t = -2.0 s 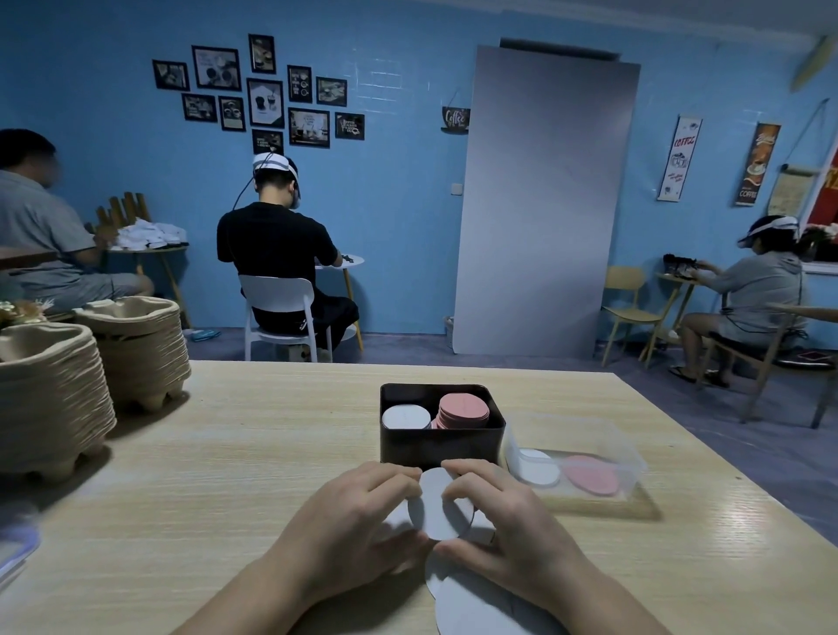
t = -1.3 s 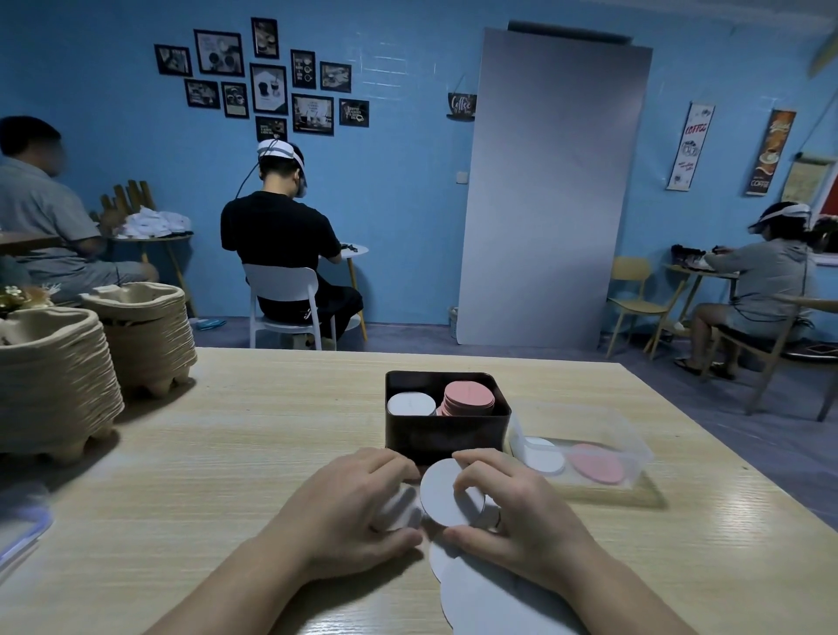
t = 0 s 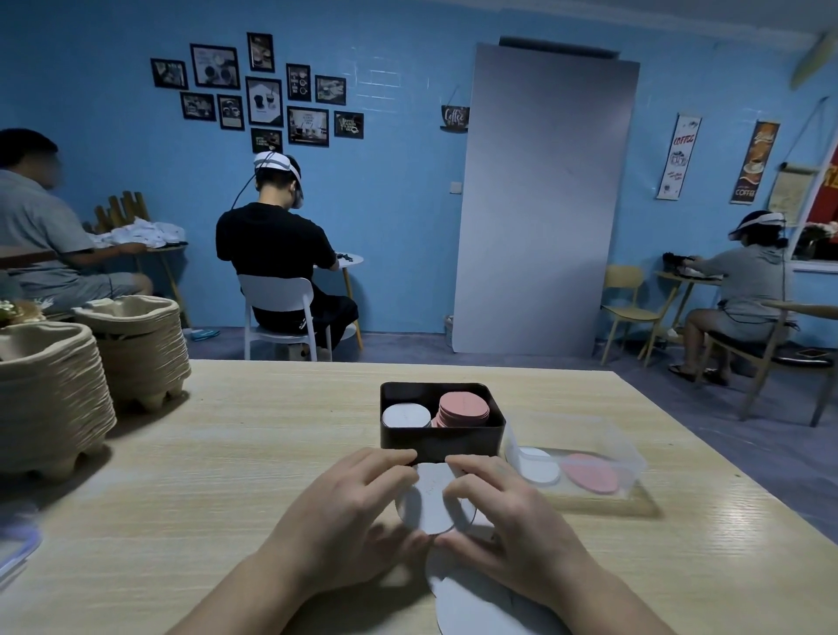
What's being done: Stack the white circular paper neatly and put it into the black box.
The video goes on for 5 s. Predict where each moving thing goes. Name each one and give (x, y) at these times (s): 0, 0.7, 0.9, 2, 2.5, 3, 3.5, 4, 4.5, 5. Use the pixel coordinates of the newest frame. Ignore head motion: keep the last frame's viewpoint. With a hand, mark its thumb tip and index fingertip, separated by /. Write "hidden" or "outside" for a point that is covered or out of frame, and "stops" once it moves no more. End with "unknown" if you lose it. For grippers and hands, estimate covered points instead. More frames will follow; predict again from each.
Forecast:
stack of white paper circles: (439, 498) (440, 501) (439, 504) (440, 396) (413, 401) (405, 410) stops
stack of white paper circles: (481, 609) (481, 609) (481, 609) (481, 609) (481, 609) (481, 609) (481, 609) (481, 609) outside (502, 609)
left hand: (428, 530)/(413, 483) (424, 540)/(417, 498) (424, 537)/(415, 501) (397, 465)/(394, 408) (396, 469)/(397, 414) (395, 476)/(397, 414) (411, 505)/(419, 487) (456, 539)/(455, 530) outside/(507, 597) outside/(479, 575)
right hand: (441, 532)/(459, 510) (436, 538)/(452, 506) (437, 542)/(449, 509) (435, 420)/(451, 398) (409, 418)/(420, 402) (409, 411)/(418, 403) (477, 461)/(486, 467) (515, 563)/(521, 568) outside/(550, 604) outside/(565, 595)

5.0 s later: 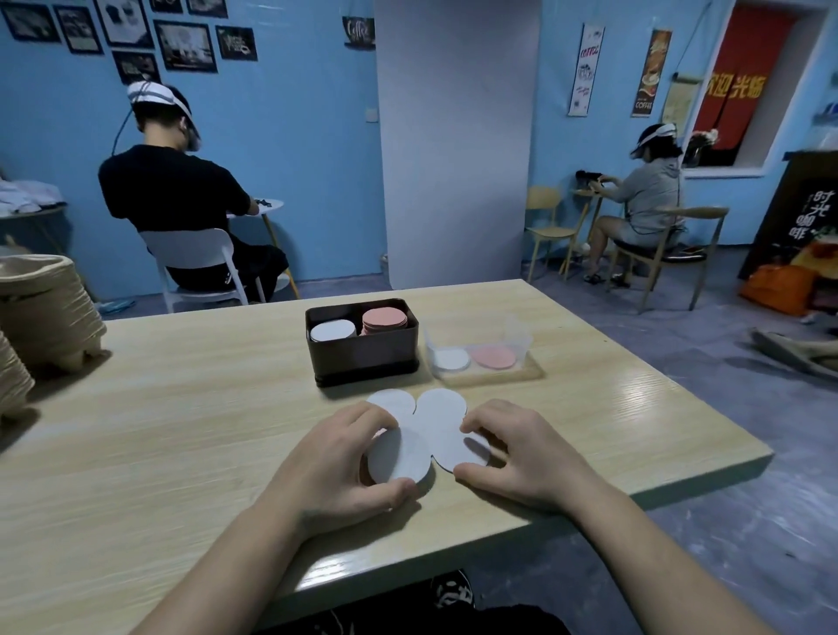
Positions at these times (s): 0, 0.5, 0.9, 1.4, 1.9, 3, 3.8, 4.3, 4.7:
stack of white paper circles: (416, 452) (406, 450) (409, 455) (406, 452) (409, 445) (414, 440) (418, 440) (430, 429) (439, 422)
left hand: (413, 484)/(397, 433) (415, 481)/(398, 429) (418, 487)/(407, 430) (421, 495)/(413, 420) (387, 468)/(401, 424) (413, 478)/(398, 438) (411, 472)/(400, 449) (409, 480)/(402, 419) (395, 461)/(384, 413)
right hand: (458, 467)/(464, 434) (413, 476)/(426, 437) (422, 483)/(422, 452) (421, 474)/(425, 449) (426, 464)/(429, 444) (418, 480)/(422, 447) (415, 474)/(427, 449) (427, 457)/(444, 439) (435, 452)/(448, 435)

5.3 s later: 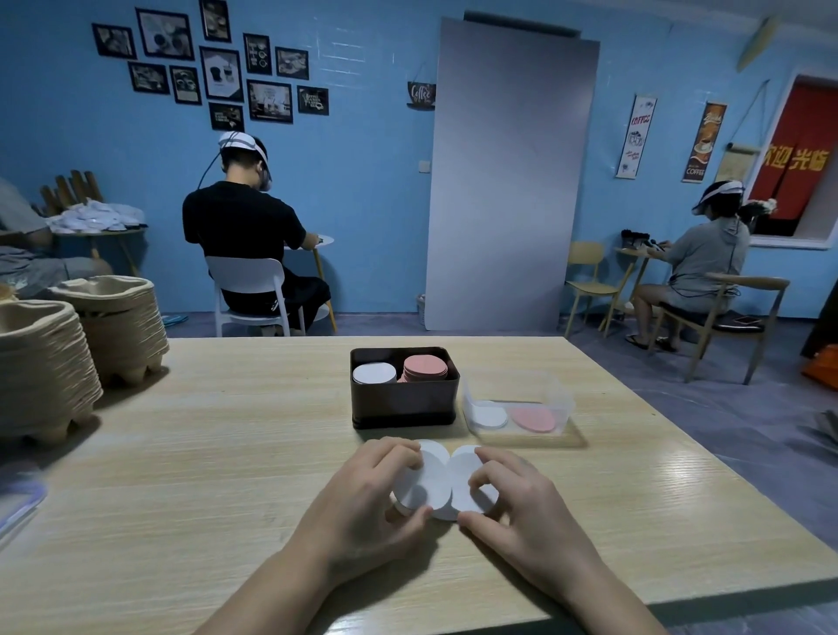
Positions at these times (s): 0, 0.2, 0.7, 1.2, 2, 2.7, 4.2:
stack of white paper circles: (465, 483) (448, 493) (452, 488) (456, 498) (477, 485) (479, 483) (457, 493)
left hand: (431, 513)/(420, 473) (445, 529)/(433, 489) (436, 522)/(431, 477) (440, 527)/(437, 483) (444, 527)/(429, 506) (425, 504)/(402, 483) (440, 524)/(428, 497)
right hand: (461, 521)/(473, 498) (453, 534)/(458, 494) (459, 526)/(475, 510) (450, 540)/(457, 504) (466, 517)/(480, 499) (469, 514)/(480, 493) (451, 538)/(465, 503)

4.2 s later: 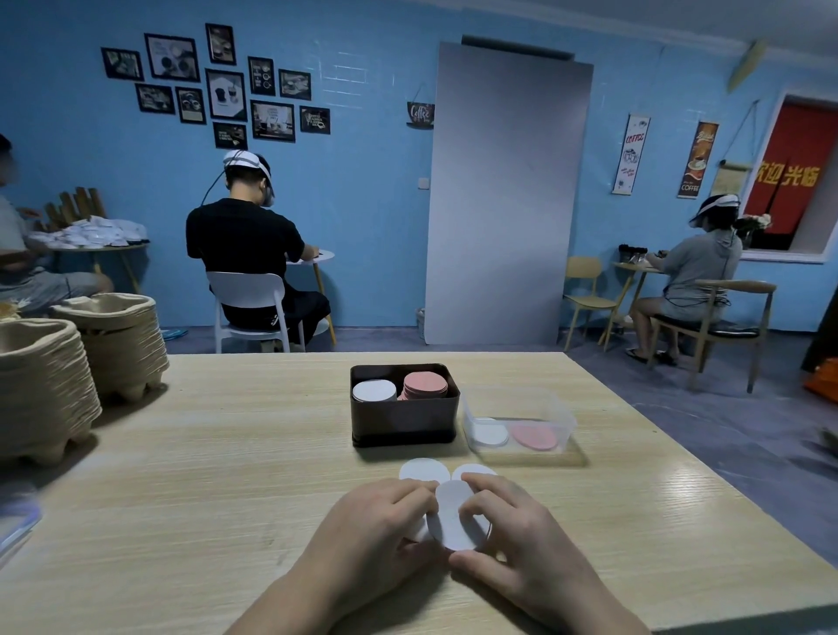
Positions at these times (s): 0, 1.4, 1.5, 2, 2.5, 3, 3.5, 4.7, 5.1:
stack of white paper circles: (458, 515) (472, 508) (469, 507) (451, 504) (457, 510) (448, 511) (410, 408) (371, 385) (376, 386)
left hand: (441, 546)/(428, 518) (430, 511)/(407, 490) (438, 521)/(414, 499) (443, 540)/(428, 496) (444, 547)/(433, 512) (426, 545)/(423, 523) (365, 433)/(364, 409) (353, 448)/(355, 404) (374, 469)/(375, 460)
right hand: (452, 562)/(466, 524) (459, 545)/(474, 518) (456, 547)/(469, 509) (453, 546)/(474, 523) (454, 555)/(470, 521) (450, 548)/(465, 524) (409, 435)/(426, 416) (370, 390)/(381, 380) (424, 425)/(432, 421)

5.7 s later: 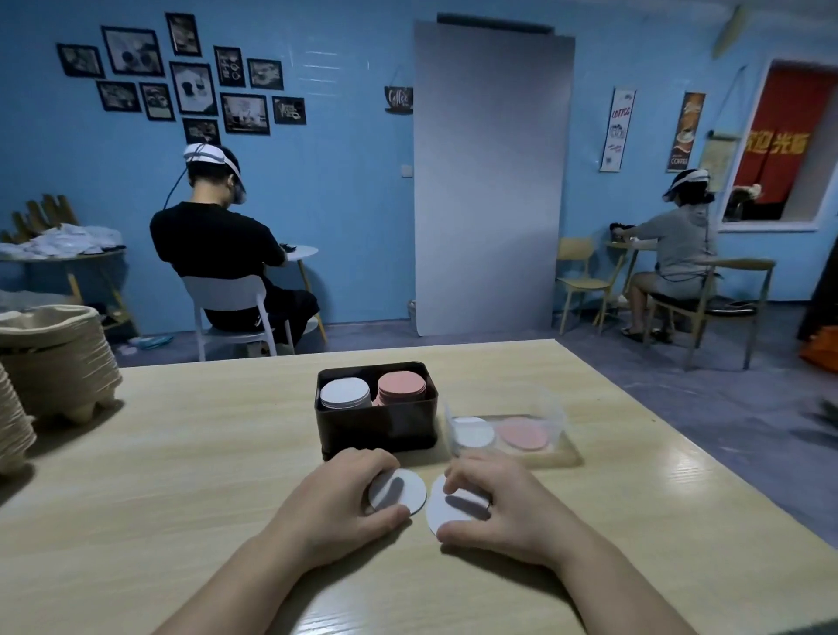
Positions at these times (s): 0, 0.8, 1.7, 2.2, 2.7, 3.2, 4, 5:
stack of white paper circles: (397, 492) (405, 493) (418, 493) (419, 485) (448, 481) (492, 479) (396, 468) (401, 475)
left hand: (408, 512)/(395, 477) (409, 519)/(400, 472) (412, 534)/(394, 502) (404, 512)/(397, 493) (410, 511)/(406, 477) (479, 517)/(457, 475) (385, 506)/(370, 476) (383, 499)/(374, 485)
right hand: (441, 534)/(452, 497) (426, 530)/(433, 472) (418, 524)/(443, 492) (419, 522)/(440, 492) (445, 512)/(465, 487) (483, 506)/(505, 487) (403, 503)/(399, 458) (395, 513)/(415, 491)

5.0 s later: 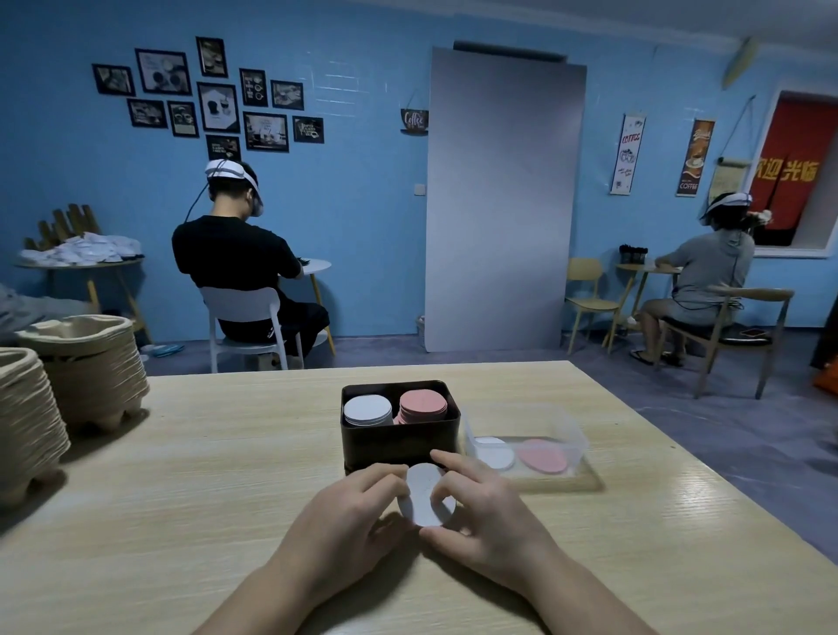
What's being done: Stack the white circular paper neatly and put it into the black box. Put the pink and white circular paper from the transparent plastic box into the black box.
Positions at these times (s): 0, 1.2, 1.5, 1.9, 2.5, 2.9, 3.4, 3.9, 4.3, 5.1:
stack of white paper circles: (427, 495) (368, 402) (363, 403) (369, 404) (369, 404) (369, 404) (369, 404) (369, 404) (369, 404) hidden
white paper circle: (492, 453) (492, 453) (492, 453) (492, 453) (492, 453) (494, 454) (495, 448) (493, 445) (496, 393) (369, 397)
left hand: (409, 519)/(400, 504) (358, 478)/(358, 434) (359, 478)/(359, 435) (368, 481)/(369, 451) (480, 493)/(489, 450) (485, 488)/(492, 444) (488, 484)/(492, 445) (488, 482)/(492, 445) (477, 474)/(482, 438) (380, 449)/(385, 419)
right hand: (421, 533)/(440, 511) (358, 416)/(377, 401) (358, 418)/(374, 407) (417, 385)/(426, 385) (507, 444)/(492, 431) (511, 463)/(479, 441) (507, 463)/(481, 438) (505, 449)/(485, 435) (511, 407)/(497, 388) (374, 406)/(376, 380)

